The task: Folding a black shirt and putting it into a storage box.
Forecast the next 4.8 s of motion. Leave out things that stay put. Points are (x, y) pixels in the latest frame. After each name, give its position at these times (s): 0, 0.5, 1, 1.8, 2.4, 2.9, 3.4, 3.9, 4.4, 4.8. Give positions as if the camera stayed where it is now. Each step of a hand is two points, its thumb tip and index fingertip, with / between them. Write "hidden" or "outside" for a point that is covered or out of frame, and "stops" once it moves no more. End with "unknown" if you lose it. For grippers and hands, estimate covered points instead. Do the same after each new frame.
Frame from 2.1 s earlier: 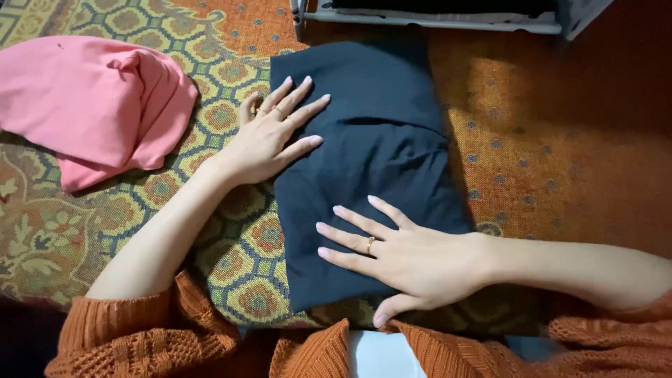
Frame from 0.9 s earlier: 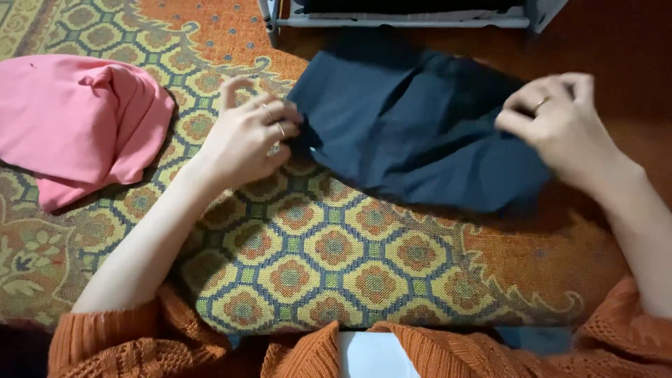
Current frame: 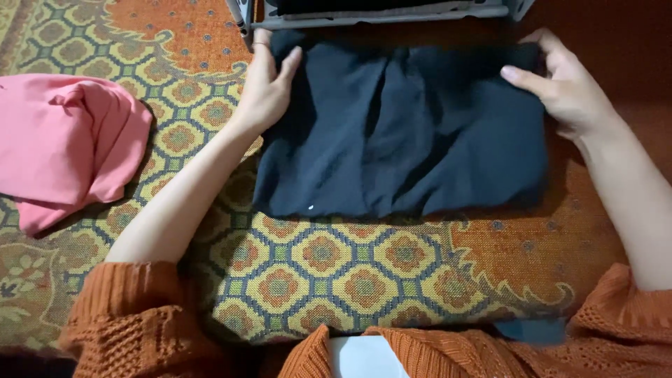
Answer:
black shirt: (404, 128) (358, 138) (346, 147) stops
left hand: (303, 53)/(288, 30) (236, 73)/(211, 50) (329, 125)/(321, 87) (328, 84)/(337, 60) (322, 82)/(329, 58) (314, 93)/(327, 72) (321, 104)/(327, 71) (315, 98)/(326, 70) stops
right hand: (503, 80)/(509, 63) (444, 62)/(458, 27) (374, 124)/(375, 70) (344, 192)/(328, 128) (360, 200)/(327, 181) (371, 264)/(330, 197) (327, 189)/(305, 153) (371, 272)/(326, 239) (350, 224)/(315, 168) (366, 195)/(327, 179)

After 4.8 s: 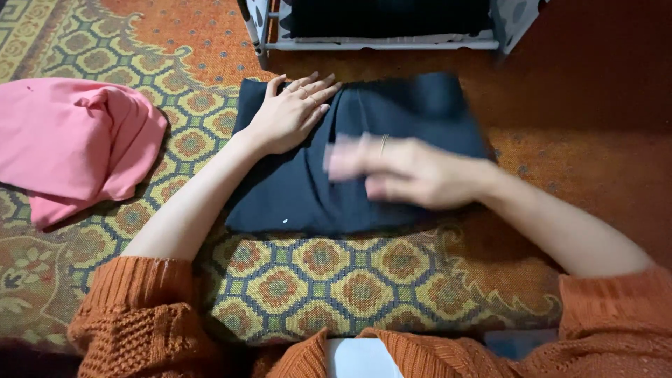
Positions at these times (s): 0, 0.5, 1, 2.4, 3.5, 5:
left hand: (324, 112)/(337, 84) (322, 109)/(333, 82) (320, 94)/(321, 75) (316, 97)/(318, 78) (310, 98)/(311, 75) (305, 101)/(312, 78)
right hand: (372, 202)/(335, 185) (362, 263)/(326, 195) (378, 157)/(369, 112) (528, 38)/(519, 38) (383, 83)/(383, 51) (316, 272)/(276, 243)

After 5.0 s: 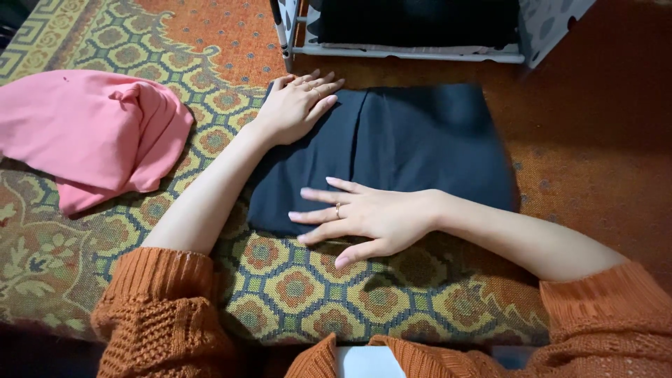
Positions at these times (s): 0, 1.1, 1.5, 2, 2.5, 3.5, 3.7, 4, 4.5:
left hand: (333, 101)/(341, 79) (332, 99)/(340, 78) (334, 102)/(339, 81) (334, 101)/(338, 80) (333, 100)/(337, 79) (266, 58)/(224, 27) (267, 61)/(225, 27) (267, 60)/(217, 39) (267, 62)/(215, 43)
right hand: (340, 269)/(300, 239) (328, 216)/(308, 170) (338, 280)/(298, 236) (325, 244)/(300, 188) (330, 271)/(291, 250) (331, 220)/(313, 174) (332, 220)/(313, 175) (332, 220)/(314, 175) (345, 282)/(305, 250)

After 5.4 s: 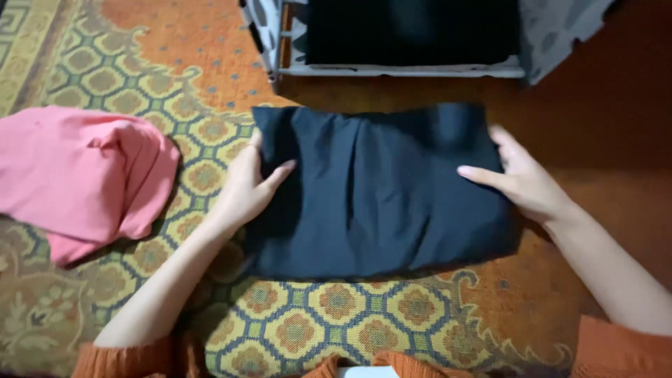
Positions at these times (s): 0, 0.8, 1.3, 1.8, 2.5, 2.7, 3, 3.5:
black shirt: (378, 191) (430, 18) (427, 5) (411, 34) stops
left hand: (292, 166)/(265, 135) outside outside (333, 58)/(357, 19) (140, 170)/(70, 137) (137, 177)/(106, 160) (136, 171)/(115, 162) (285, 92)/(271, 79)
right hand: (461, 174)/(460, 133) (556, 8)/outside outside (516, 26)/outside (431, 225)/(422, 188) (427, 228)/(420, 193) (434, 208)/(431, 181) (531, 116)/(551, 84)

